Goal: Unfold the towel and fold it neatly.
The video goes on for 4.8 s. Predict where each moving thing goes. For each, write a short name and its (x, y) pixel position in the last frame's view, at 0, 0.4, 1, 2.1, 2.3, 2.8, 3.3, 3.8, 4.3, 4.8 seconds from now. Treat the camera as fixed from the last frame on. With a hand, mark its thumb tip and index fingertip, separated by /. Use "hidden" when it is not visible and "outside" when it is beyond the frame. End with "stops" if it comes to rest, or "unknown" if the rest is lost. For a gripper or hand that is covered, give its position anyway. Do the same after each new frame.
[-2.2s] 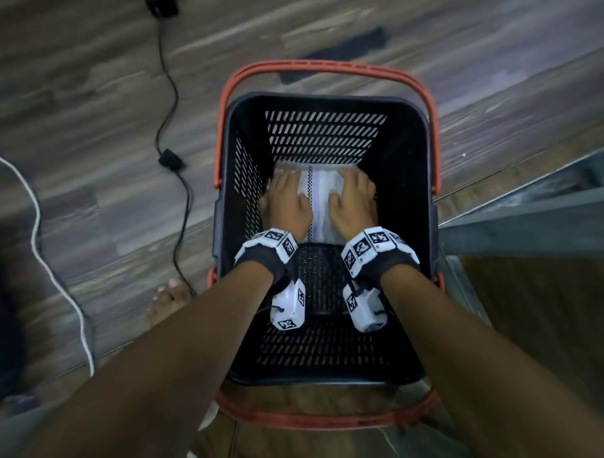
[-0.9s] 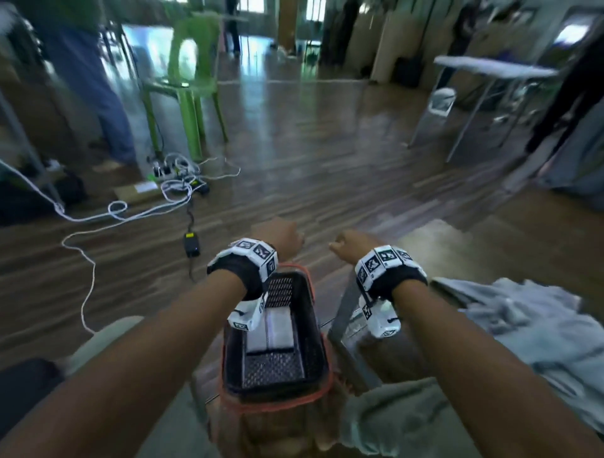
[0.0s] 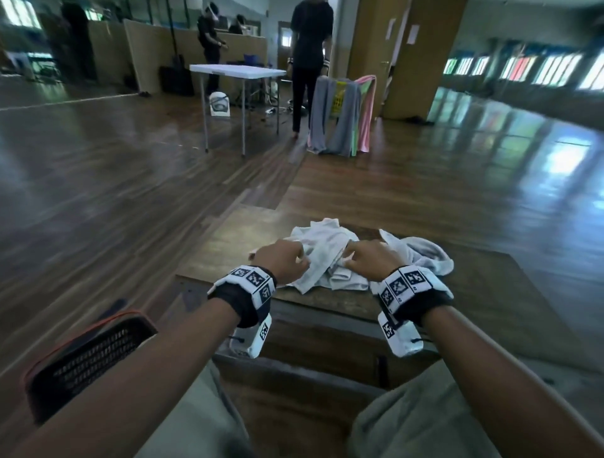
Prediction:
white towel with checkered stripe: (324, 247) (322, 245) (322, 246) (362, 204) (373, 189) (406, 112) (406, 97) (389, 136) (401, 91) (377, 207)
left hand: (307, 256)/(299, 261) (295, 285)/(296, 276) (305, 267)/(301, 271) (291, 138)/(294, 140) (291, 100)/(293, 100) outside outside outside outside (315, 124)/(302, 129)
right hand: (346, 261)/(342, 259) (323, 278)/(314, 268) (317, 270)/(316, 272) (439, 176)/(437, 176) (469, 122)/(468, 123) outside outside outside outside (477, 147)/(485, 147)

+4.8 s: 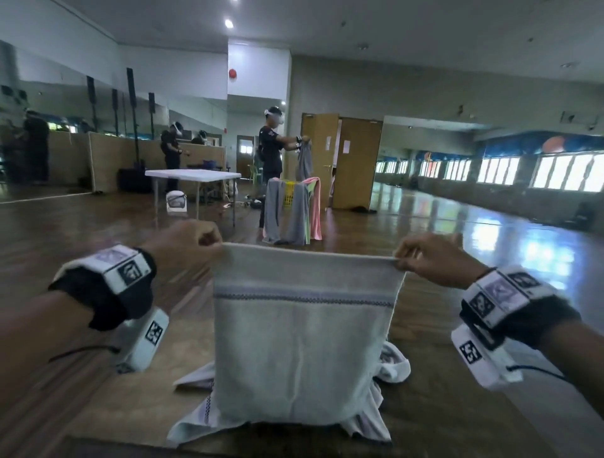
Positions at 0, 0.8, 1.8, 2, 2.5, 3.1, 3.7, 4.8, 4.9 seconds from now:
white towel with checkered stripe: (302, 335) (290, 422) (287, 404) (288, 397) (290, 386) (296, 401) (296, 395) (286, 402) (286, 399)
left hand: (231, 250)/(220, 254) (222, 364)/(218, 367) (243, 345)/(237, 347) (237, 336)/(232, 337) (218, 336)/(217, 334) (213, 343)/(222, 327) (216, 333)/(222, 333) (208, 399)/(214, 399) (215, 386)/(218, 385)
right hand: (391, 263)/(397, 265) (359, 368)/(357, 370) (333, 348)/(332, 349) (336, 339)/(333, 340) (367, 339)/(362, 336) (389, 357)/(379, 352) (384, 346)/(380, 345) (360, 409)/(357, 409) (357, 395)/(354, 394)

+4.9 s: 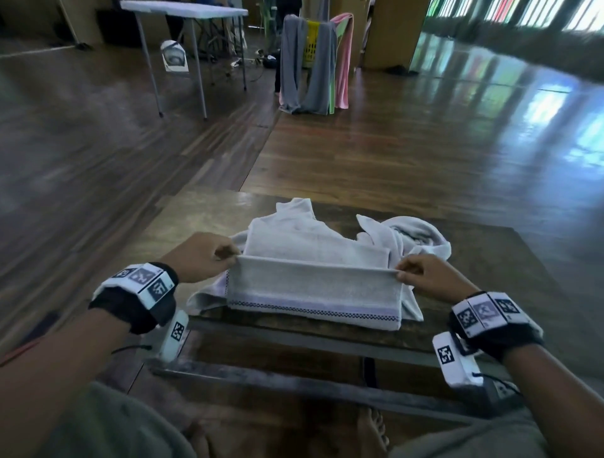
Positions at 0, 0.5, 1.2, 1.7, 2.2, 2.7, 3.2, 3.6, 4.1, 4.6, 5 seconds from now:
white towel with checkered stripe: (314, 276) (318, 270) (317, 271) (319, 267) (329, 199) (324, 262) (324, 262) (321, 261) (323, 263) (321, 263) (288, 260)
left hand: (234, 260)/(237, 259) (253, 229)/(256, 231) (257, 231)/(258, 233) (242, 231)/(246, 229) (238, 174)/(240, 174) (248, 277)/(243, 279) (274, 290)/(271, 285) (314, 284)/(310, 283) (304, 290)/(306, 294) (263, 277)/(251, 286) (257, 271)/(241, 285)
right hand: (396, 276)/(394, 275) (386, 254)/(384, 254) (382, 255)/(379, 255) (408, 252)/(403, 247) (437, 202)/(429, 194) (404, 307)/(401, 300) (378, 305)/(378, 293) (369, 298)/(368, 295) (375, 308)/(376, 308) (380, 287)/(394, 295) (287, 216)/(287, 220)

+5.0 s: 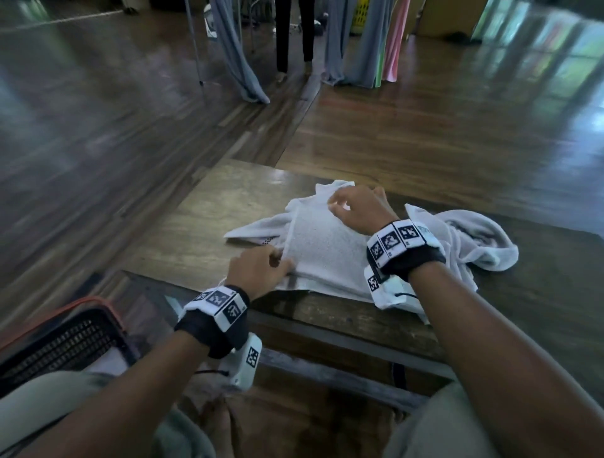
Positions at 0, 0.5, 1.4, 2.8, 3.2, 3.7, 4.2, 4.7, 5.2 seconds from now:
white towel with checkered stripe: (328, 250) (316, 250) (364, 247) (387, 261) (385, 258) (373, 287) (365, 305) stops
left hand: (294, 259)/(276, 273) (289, 258)/(273, 262) (386, 276)/(384, 271) (403, 224)/(402, 194) (412, 217)/(405, 212) (346, 249)/(331, 242) (338, 262)/(337, 253) stops
right hand: (331, 202)/(331, 205) (298, 204)/(298, 206) (401, 211)/(397, 217) (427, 230)/(431, 219) (415, 262)/(416, 232) (423, 251)/(420, 255) (404, 262)/(403, 256) (396, 269)/(402, 266) (399, 278)/(403, 283)

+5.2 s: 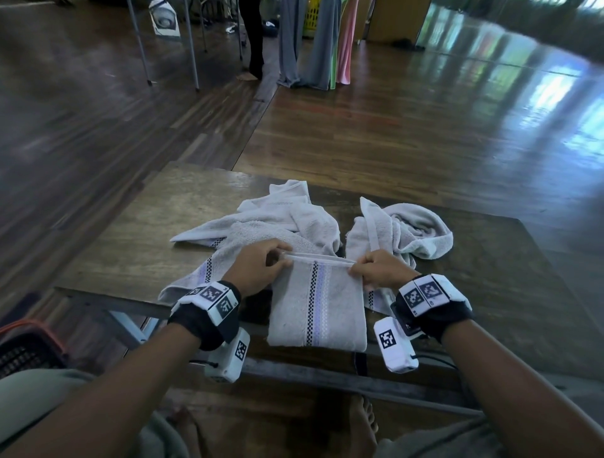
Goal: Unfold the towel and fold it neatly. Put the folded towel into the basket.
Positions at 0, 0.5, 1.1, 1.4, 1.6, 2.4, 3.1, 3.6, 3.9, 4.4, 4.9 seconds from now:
white towel with checkered stripe: (317, 301) (318, 301) (319, 296) (319, 296) (321, 295) (320, 297) (318, 298) (302, 281) (223, 258) outside outside
left hand: (291, 258)/(292, 249) (292, 261)/(291, 258) (294, 250)/(291, 250) (295, 251)/(295, 247) (317, 287)/(311, 257) (278, 278)/(274, 278) (288, 278)/(281, 282) (259, 254)/(261, 244) (134, 231)/(143, 209) outside outside
right hand: (349, 270)/(352, 275) (345, 272)/(347, 268) (348, 262)/(349, 254) (344, 261)/(341, 261) (334, 276)/(341, 258) (359, 283)/(361, 304) (345, 288)/(348, 295) (346, 262)/(348, 257) (290, 223)/(294, 215) outside outside

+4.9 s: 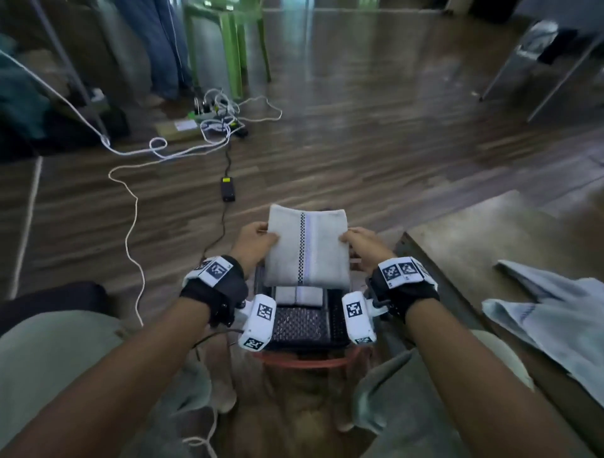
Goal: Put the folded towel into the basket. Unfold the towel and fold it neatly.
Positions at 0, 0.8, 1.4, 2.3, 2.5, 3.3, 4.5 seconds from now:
white towel with checkered stripe: (307, 247) (300, 277) (302, 278) (303, 282) (303, 282) hidden hidden
left hand: (276, 235)/(278, 229) (283, 272)/(283, 270) (294, 274)/(290, 261) (301, 270)/(292, 271) (321, 232)/(312, 229) outside (598, 389)/(592, 377)
right hand: (340, 239)/(336, 238) (318, 270)/(316, 273) (309, 274)/(314, 262) (315, 273)/(327, 280) (347, 232)/(354, 242) outside outside

